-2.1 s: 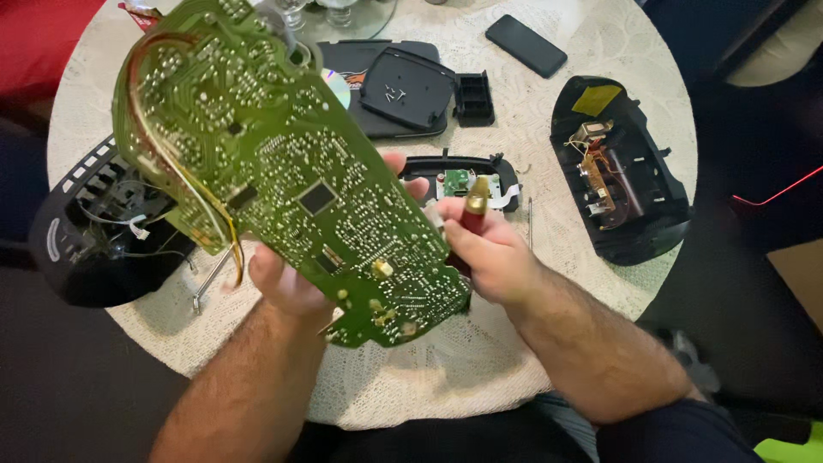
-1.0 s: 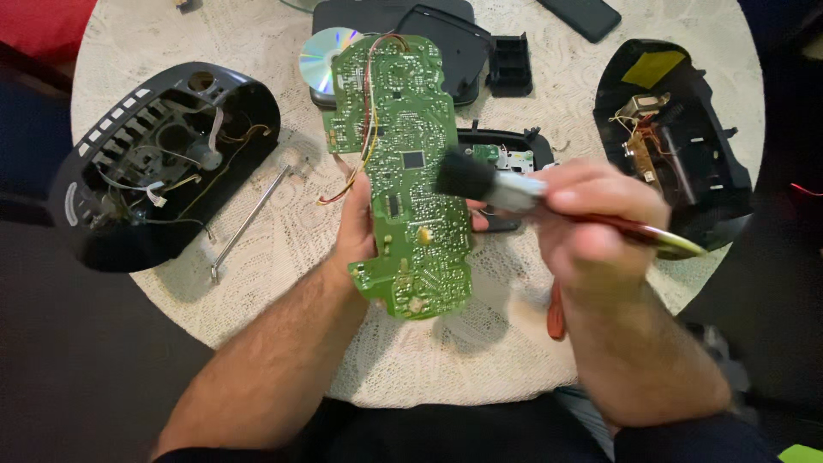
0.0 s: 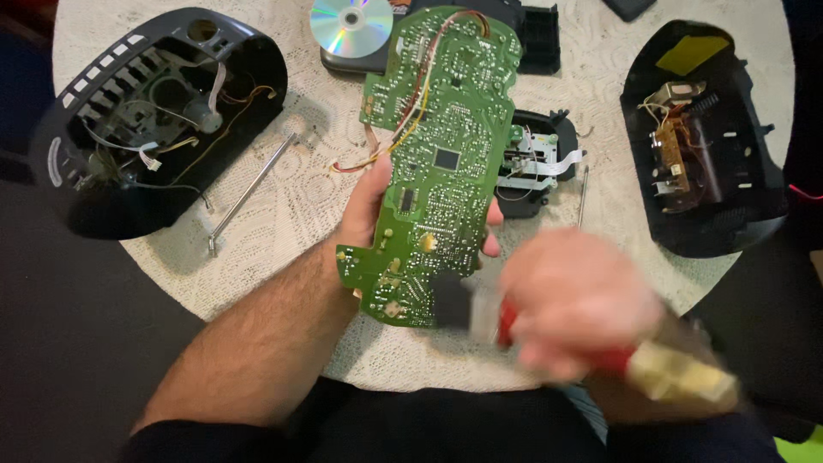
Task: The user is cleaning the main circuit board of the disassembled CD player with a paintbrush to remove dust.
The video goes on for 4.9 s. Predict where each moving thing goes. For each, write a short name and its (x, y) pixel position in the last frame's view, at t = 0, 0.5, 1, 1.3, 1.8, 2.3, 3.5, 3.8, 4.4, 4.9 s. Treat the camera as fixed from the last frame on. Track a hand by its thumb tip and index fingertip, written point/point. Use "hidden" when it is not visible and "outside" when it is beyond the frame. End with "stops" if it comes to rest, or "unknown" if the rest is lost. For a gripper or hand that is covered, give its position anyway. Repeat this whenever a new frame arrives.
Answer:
green and brown main circuit board: (435, 165) (432, 167) (447, 179) (461, 196) (488, 210) (485, 221) (473, 227) (468, 216) (481, 248) (476, 245)
red-handled paintbrush: (572, 337) (601, 271) (525, 388) (528, 385) (548, 298) (579, 265) (646, 267) (700, 196) (755, 239) (648, 304)
left hand: (387, 160)/(489, 186) (387, 158)/(470, 179) (406, 166)/(499, 196) (428, 187)/(507, 224) (459, 200)/(463, 258) (460, 205)/(490, 251) (453, 206)/(514, 241) (436, 188)/(512, 227) (458, 215)/(519, 258) (448, 220)/(506, 254)
right hand: (530, 356)/(517, 330) (553, 264)/(562, 255) (482, 411)/(477, 376) (489, 414)/(484, 380) (508, 310)/(514, 285) (546, 267)/(538, 267) (616, 253)/(626, 250) (645, 192)/(658, 190) (704, 206)/(702, 238) (613, 309)/(622, 287)

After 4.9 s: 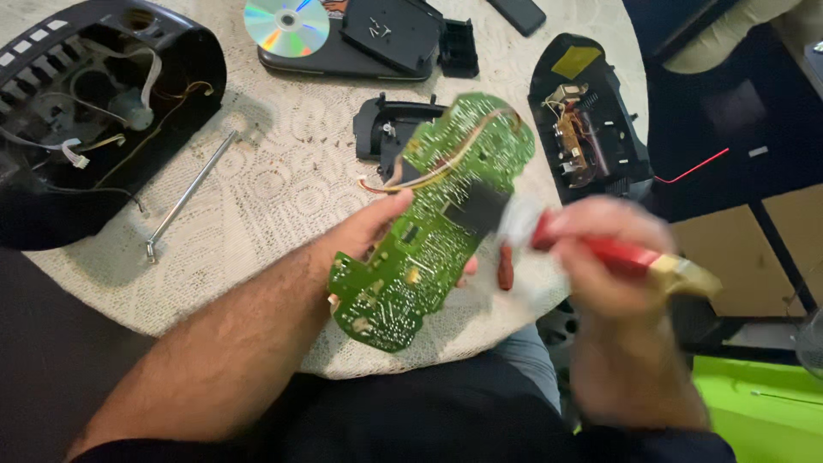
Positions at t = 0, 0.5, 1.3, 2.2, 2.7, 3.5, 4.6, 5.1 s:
green and brown main circuit board: (435, 219) (430, 206) (391, 157) (401, 171) (427, 208) (416, 200) (414, 252) (422, 221)
red-handled paintbrush: (579, 242) (584, 263) (517, 239) (552, 196) (552, 161) (610, 154) (542, 228) (544, 211)
left hand: (410, 197)/(461, 225) (391, 183)/(466, 211) (347, 147)/(426, 176) (367, 160)/(437, 187) (417, 190)/(454, 229) (396, 183)/(450, 220) (415, 220)/(431, 227) (408, 206)/(442, 215)
right hand: (554, 251)/(558, 233) (540, 270)/(551, 253) (484, 243)/(484, 224) (506, 199)/(509, 207) (527, 168)/(534, 154) (586, 161)/(585, 148) (497, 212)/(505, 209) (504, 198)/(510, 198)

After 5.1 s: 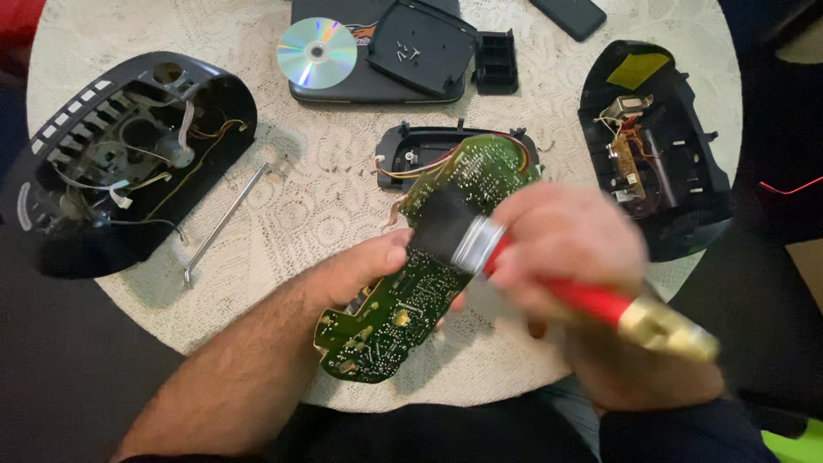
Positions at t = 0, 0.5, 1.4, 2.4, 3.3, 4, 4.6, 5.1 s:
green and brown main circuit board: (427, 268) (425, 257) (418, 247) (416, 248) (416, 246) (413, 236) (408, 238) (402, 234)
red-handled paintbrush: (553, 280) (600, 218) (575, 189) (584, 199) (595, 235) (590, 229) (599, 236) (572, 273)
left hand: (404, 257)/(456, 256) (402, 250)/(437, 254) (391, 236)/(456, 254) (389, 245)/(454, 256) (380, 259)/(455, 258) (375, 252)/(453, 258) (371, 254)/(456, 253) (365, 247)/(450, 248)
right hand: (505, 261)/(513, 260) (547, 203)/(559, 212) (553, 217)/(544, 210) (539, 222)/(568, 193) (551, 236)/(556, 225) (546, 214)/(555, 226) (557, 202)/(567, 223) (546, 227)/(555, 245)

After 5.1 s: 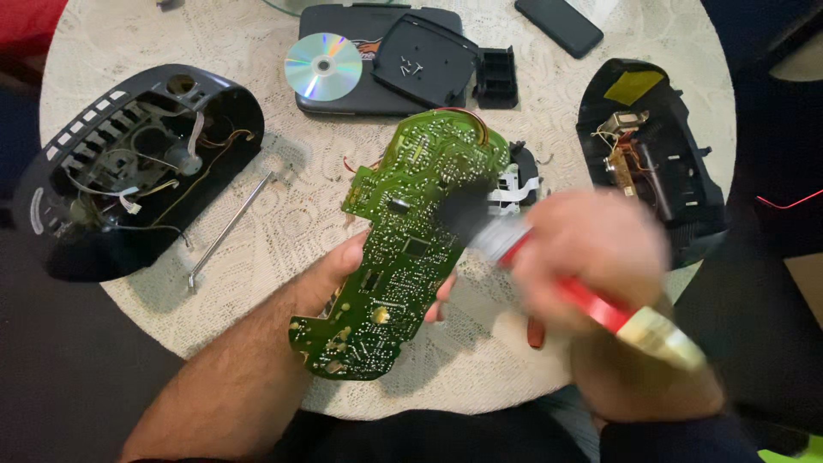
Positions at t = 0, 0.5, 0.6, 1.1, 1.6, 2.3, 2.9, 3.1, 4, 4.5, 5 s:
green and brown main circuit board: (403, 244) (394, 244) (395, 239) (398, 239) (393, 226) (385, 217) (440, 242) (457, 238) (479, 272) (453, 283) (423, 325)
red-handled paintbrush: (566, 283) (568, 305) (597, 244) (506, 367) (485, 393) (488, 390) (545, 129) (527, 125) (534, 100) (548, 99) (525, 114)
left hand: (367, 256)/(449, 258) (350, 249)/(450, 249) (347, 245)/(448, 257) (354, 240)/(441, 263) (347, 218)/(450, 222) (352, 222)/(440, 225) (446, 294)/(446, 205) (469, 308)/(442, 206) (427, 253)/(442, 205) (420, 248)/(445, 212) (421, 290)/(457, 271)
right hand: (541, 239)/(550, 256) (519, 276)/(533, 293) (560, 227)/(564, 246) (464, 355)/(481, 363) (437, 389)/(477, 383) (439, 413)/(447, 395) (537, 211)/(541, 130) (499, 236)/(524, 130) (573, 212)/(543, 119) (592, 203)/(556, 122) (541, 177)/(522, 126)

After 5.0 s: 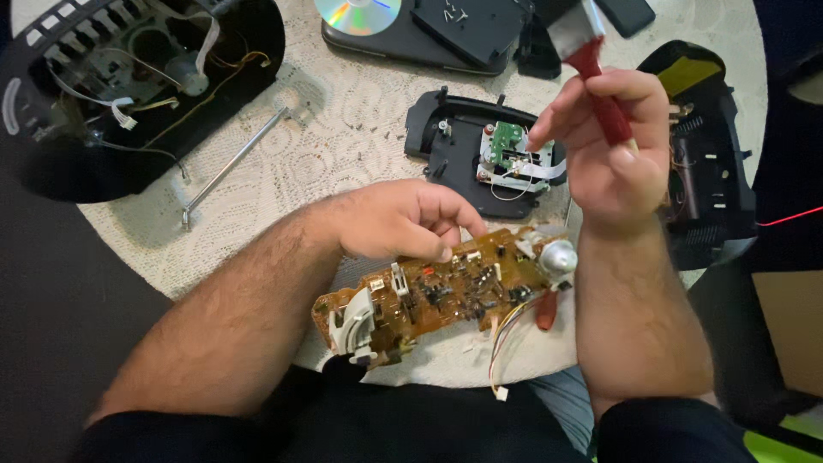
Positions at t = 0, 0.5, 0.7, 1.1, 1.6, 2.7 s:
green and brown main circuit board: (444, 293) (439, 297) (438, 296) (444, 320) (456, 353) (452, 324)
red-handled paintbrush: (595, 80) (737, 55) (720, 66) (604, 203) (587, 212) (587, 212)
left hand: (446, 257)/(485, 242) (448, 258)/(480, 252) (448, 254)/(479, 250) (456, 305)/(504, 284) (468, 358)/(513, 326) (467, 291)/(510, 297)
right hand: (605, 152)/(595, 91) (680, 119)/(705, 82) (677, 141)/(677, 121) (587, 252)/(582, 230) (596, 262)/(597, 239) (593, 345)/(599, 318)

